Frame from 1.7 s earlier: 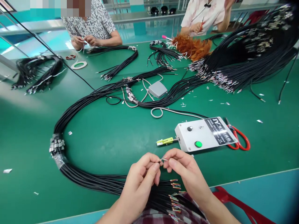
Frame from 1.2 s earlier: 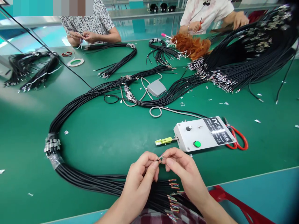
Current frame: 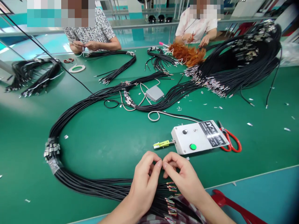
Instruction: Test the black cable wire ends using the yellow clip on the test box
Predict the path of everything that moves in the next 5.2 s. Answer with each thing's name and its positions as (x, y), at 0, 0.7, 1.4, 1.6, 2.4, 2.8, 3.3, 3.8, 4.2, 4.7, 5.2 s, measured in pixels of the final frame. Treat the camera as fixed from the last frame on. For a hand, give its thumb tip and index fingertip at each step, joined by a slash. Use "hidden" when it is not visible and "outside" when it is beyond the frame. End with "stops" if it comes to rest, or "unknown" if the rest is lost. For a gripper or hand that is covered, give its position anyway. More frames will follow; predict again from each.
black cable: (154, 164) (159, 164) (150, 151) (150, 150) (152, 148) (152, 147) (153, 148) (153, 146) (151, 148) (147, 157) (108, 133)
left hand: (162, 161)/(162, 168) (159, 159)/(159, 168) (151, 148)/(149, 156) (152, 147)/(151, 154) (154, 147)/(152, 152) (153, 145)/(153, 151) (152, 145)/(153, 152) (153, 145)/(152, 152) (151, 146)/(150, 152) (152, 151)/(147, 158) (112, 136)/(112, 142)
right hand: (161, 162)/(163, 169) (165, 166)/(162, 161) (167, 144)/(162, 142) (168, 144)/(165, 145) (168, 144)/(165, 146) (168, 144)/(164, 145) (168, 144)/(165, 146) (199, 153)/(192, 147) (198, 156)/(194, 157) (165, 161)/(162, 154) (177, 166)/(172, 168)

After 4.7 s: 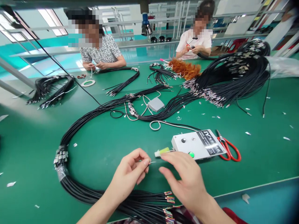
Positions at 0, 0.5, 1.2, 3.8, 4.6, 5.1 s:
black cable: (149, 163) (115, 140) (119, 155) stops
left hand: (154, 157)/(149, 164) (119, 143)/(118, 149) (128, 191)/(129, 202) unknown
right hand: (165, 167)/(162, 160) (176, 173)/(172, 174) (171, 201)/(166, 206) (182, 214)/(176, 215) (168, 172)/(168, 169) (164, 169)/(163, 167)

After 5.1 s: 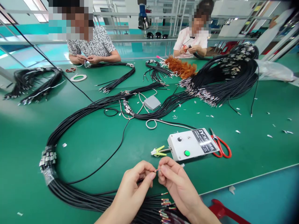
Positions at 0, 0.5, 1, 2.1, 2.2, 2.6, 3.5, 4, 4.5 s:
black cable: (154, 171) (154, 168) (151, 167) (148, 156) (147, 155) (147, 154) (149, 152) (139, 150) (110, 157)
left hand: (156, 172)/(157, 177) (155, 169)/(155, 174) (159, 165)/(159, 170) (146, 153)/(149, 158) (147, 153)/(149, 158) (147, 151)/(149, 157) (149, 151)/(150, 157) (140, 148)/(140, 153) (106, 127)/(107, 124)
right hand: (161, 168)/(159, 166) (160, 168)/(158, 168) (157, 167)/(159, 175) (162, 152)/(158, 149) (162, 151)/(160, 149) (161, 150)/(161, 150) (195, 163)/(189, 162) (193, 162)/(190, 164) (168, 195)/(162, 192)

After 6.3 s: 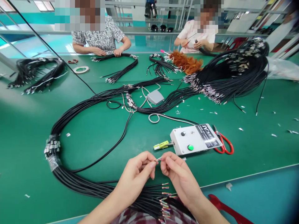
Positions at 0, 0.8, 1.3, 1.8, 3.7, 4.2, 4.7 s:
black cable: (155, 162) (155, 161) (154, 161) (155, 166) (152, 164) (151, 167) (147, 155)
left hand: (158, 161)/(157, 169) (160, 159)/(157, 168) (158, 161)/(156, 168) (158, 165)/(158, 176) (159, 159)/(153, 167) (156, 160)/(151, 168) (152, 151)/(149, 159)
right hand: (165, 157)/(162, 161) (163, 159)/(163, 162) (175, 198)/(182, 209) (159, 164)/(159, 164) unknown

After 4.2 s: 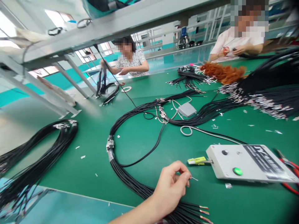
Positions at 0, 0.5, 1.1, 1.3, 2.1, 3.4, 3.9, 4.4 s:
black cable: (188, 177) (183, 165) (182, 158) (182, 157) (185, 158) (183, 173) (154, 131) (154, 156)
left hand: (193, 171)/(187, 178) (188, 162)/(185, 170) (187, 155)/(181, 162) (186, 153)/(181, 160) (187, 156)/(185, 162) (184, 175)/(180, 180) (156, 138)/(155, 144) (177, 194)/(179, 203)

